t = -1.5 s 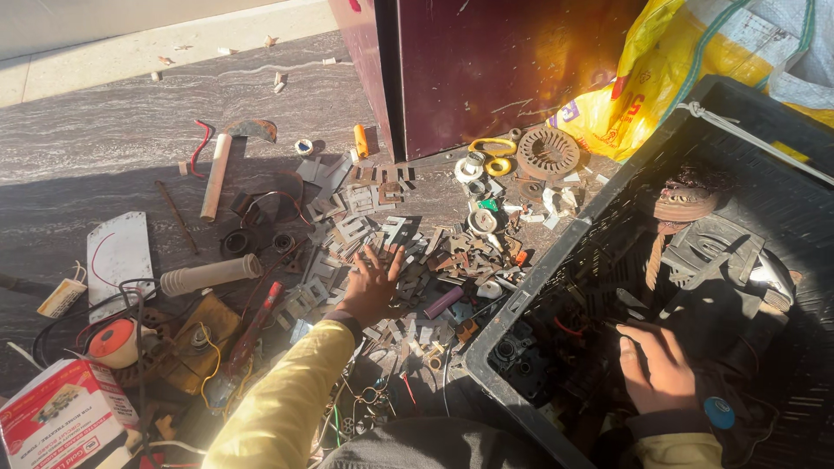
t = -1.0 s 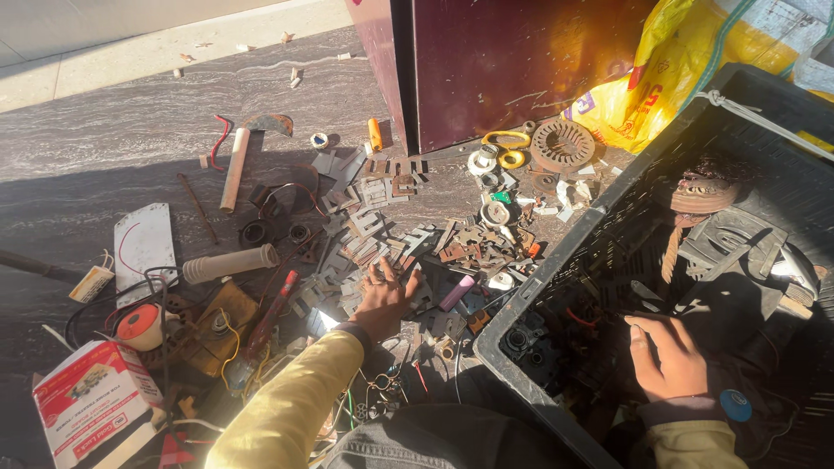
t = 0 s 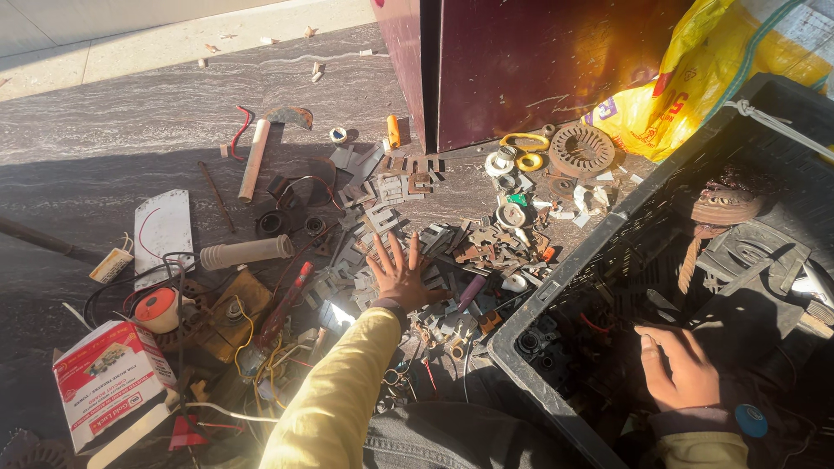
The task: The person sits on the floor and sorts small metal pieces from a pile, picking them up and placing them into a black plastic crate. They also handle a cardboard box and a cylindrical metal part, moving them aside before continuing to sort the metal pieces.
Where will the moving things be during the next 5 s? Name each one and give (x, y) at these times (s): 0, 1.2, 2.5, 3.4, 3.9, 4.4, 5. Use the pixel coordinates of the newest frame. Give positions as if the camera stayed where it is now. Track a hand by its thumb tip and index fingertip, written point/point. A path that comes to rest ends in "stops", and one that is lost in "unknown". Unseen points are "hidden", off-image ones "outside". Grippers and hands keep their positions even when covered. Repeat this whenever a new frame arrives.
large bunch of E-shaped metal plates: (427, 258) (426, 257) (423, 267) (436, 260) (444, 256) (438, 283) (435, 278)
left hand: (451, 297)/(414, 233) (447, 284)/(396, 232) (406, 327)/(428, 264) (413, 333)/(449, 257) (409, 334)/(457, 255) (408, 326)/(457, 272) (415, 308)/(443, 262)
right hand: (644, 341)/(642, 327) (641, 340)/(638, 323) (642, 337)/(638, 321) (634, 342)/(632, 325) (634, 342)/(632, 328) (633, 337)/(630, 317) (614, 330)/(617, 295)

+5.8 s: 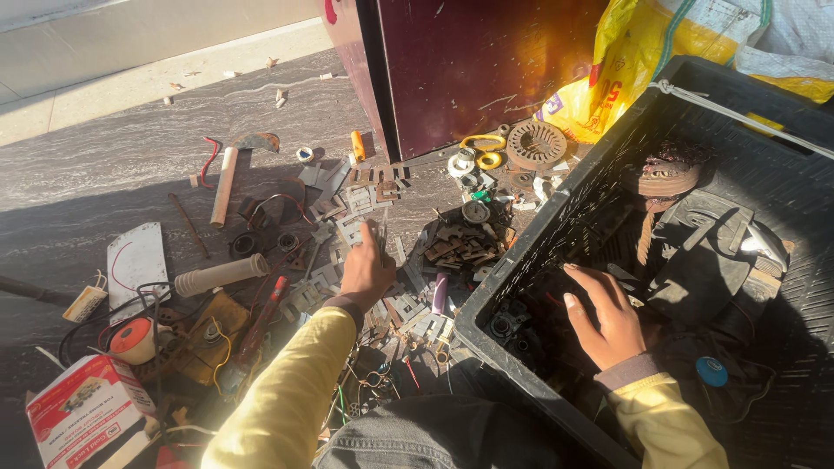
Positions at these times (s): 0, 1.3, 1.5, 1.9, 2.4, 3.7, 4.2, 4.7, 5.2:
large bunch of E-shaped metal plates: (382, 254) (647, 217) (699, 242) (723, 274) (729, 299) (690, 311) (701, 321) (754, 330) (633, 384)
left hand: (386, 255)/(370, 225) (653, 208)/(610, 174) (711, 227)/(664, 195) (743, 273)/(694, 242) (739, 311)/(705, 260) (698, 319)/(660, 274) (701, 331)/(675, 289) (750, 364)/(722, 259) (602, 416)/(647, 328)
right hand: (570, 300)/(569, 268) outside/(756, 289) outside/(812, 309) (777, 323)/(757, 294) (759, 343)/(751, 318) (726, 335)/(712, 319) (743, 344)/(728, 327) (770, 378)/(749, 344) (622, 439)/(625, 391)

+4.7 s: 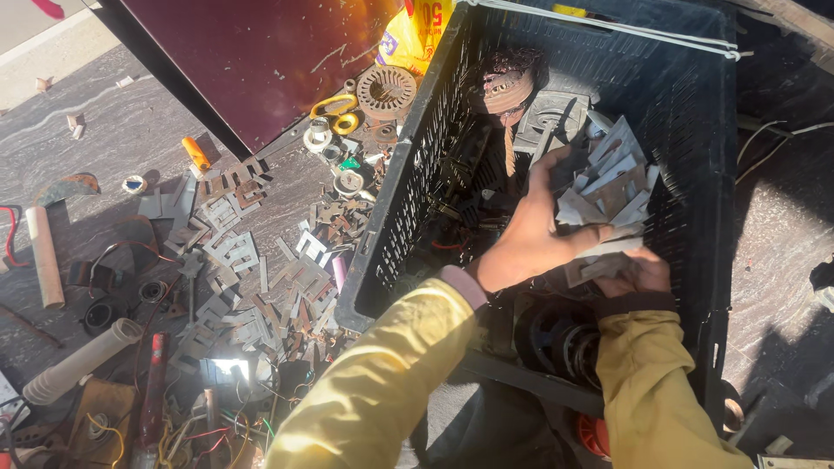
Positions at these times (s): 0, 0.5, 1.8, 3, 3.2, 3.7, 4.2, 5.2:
large bunch of E-shaped metal plates: (606, 202) (536, 283) (503, 311) hidden hidden hidden hidden hidden
left hand: (604, 236)/(563, 151) (514, 324)/(529, 233) (527, 302)/(509, 292) (449, 217)/(441, 183) (301, 257)/(278, 229) (240, 352)/(199, 329) (268, 345)/(213, 305) (283, 330)/(211, 278)
right hand: (629, 235)/(610, 213) (544, 329)/(536, 289) (535, 295)/(528, 299) (569, 267)/(571, 258) (587, 241)/(582, 239) (550, 183)/(539, 181) (360, 241)/(353, 237) (347, 231)/(332, 209)

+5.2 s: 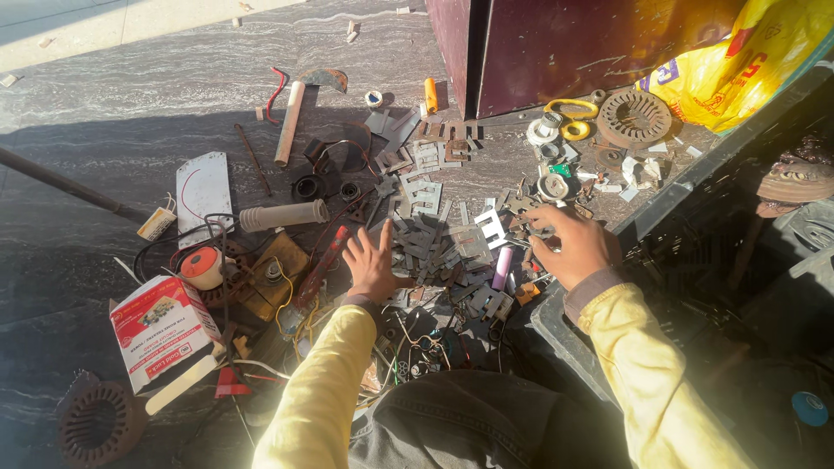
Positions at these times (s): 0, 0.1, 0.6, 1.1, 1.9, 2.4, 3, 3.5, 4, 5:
small bunch of grey E-shaped metal plates: (414, 254) (414, 254) (410, 246) (404, 245) (409, 239) (437, 228) (445, 236) (458, 236) (447, 235) (459, 168)
left hand: (412, 285)/(386, 212) (418, 288)/(371, 218) (423, 272)/(374, 222) (418, 260)/(380, 225) (414, 251)/(379, 222) (460, 248)/(403, 201) (487, 255)/(418, 198) (494, 254)/(422, 212) (482, 246)/(427, 215) (495, 178)/(428, 151)
right hand: (533, 241)/(530, 214) (533, 234)/(532, 217) (537, 233)/(536, 219) (538, 231)/(539, 218) (539, 226)/(540, 217) (538, 230)/(540, 220) (538, 228)/(541, 218) (552, 216)/(548, 209) (615, 186)/(597, 178) (581, 197)/(577, 179)

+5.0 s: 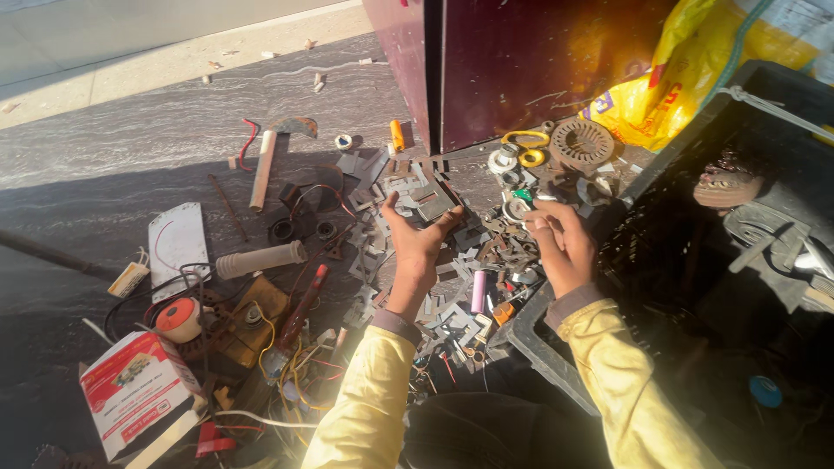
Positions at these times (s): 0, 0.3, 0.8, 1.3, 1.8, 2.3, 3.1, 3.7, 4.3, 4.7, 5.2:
small bunch of grey E-shaped metal plates: (425, 198) (485, 186) (685, 284) (726, 368) (752, 369) (737, 334) (678, 334) (649, 335) (608, 364) stops
left hand: (462, 205)/(398, 185) (511, 209)/(436, 167) (688, 317)/(620, 223) (705, 400)/(689, 296) (692, 411)/(722, 304) (651, 343)/(716, 252) (603, 339)/(661, 273) (571, 350)/(618, 300) (551, 367)/(584, 356) (598, 332)/(631, 293) (610, 284)/(620, 242)
right hand: (541, 216)/(536, 200) (549, 206)/(552, 192) (689, 302)/(667, 293) (688, 387)/(710, 352) (696, 385)/(733, 355) (662, 337)/(709, 307) (620, 347)/(651, 322) (594, 360)/(609, 336) (604, 382)/(600, 362) (649, 354)/(664, 334) (719, 312)/(745, 303)

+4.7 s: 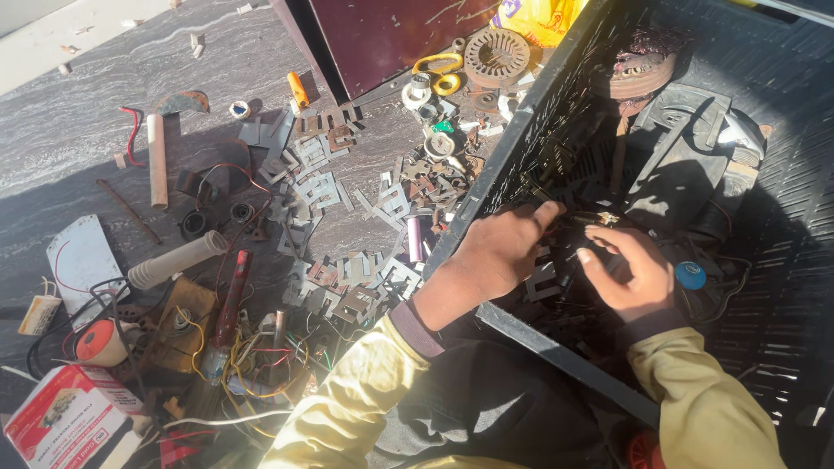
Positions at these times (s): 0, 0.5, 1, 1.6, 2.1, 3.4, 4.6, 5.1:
bunch of rusty metal plates and scraps: (433, 186) (433, 186) (433, 186) (433, 179) (441, 178) (387, 160) (549, 201) (557, 232)
left hand: (531, 247)/(557, 200) (523, 197)/(523, 148) (388, 167)/(360, 135) (465, 226)/(455, 161) (464, 224)/(460, 163) (388, 157)/(341, 129) (555, 221)/(519, 136) (543, 252)/(538, 165)
right hand: (585, 256)/(596, 233) (644, 199)/(667, 184) (454, 155)/(481, 106) (460, 143)/(436, 93) (454, 142)/(428, 112) (421, 152)/(425, 96) (533, 250)/(562, 200) (524, 267)/(537, 237)

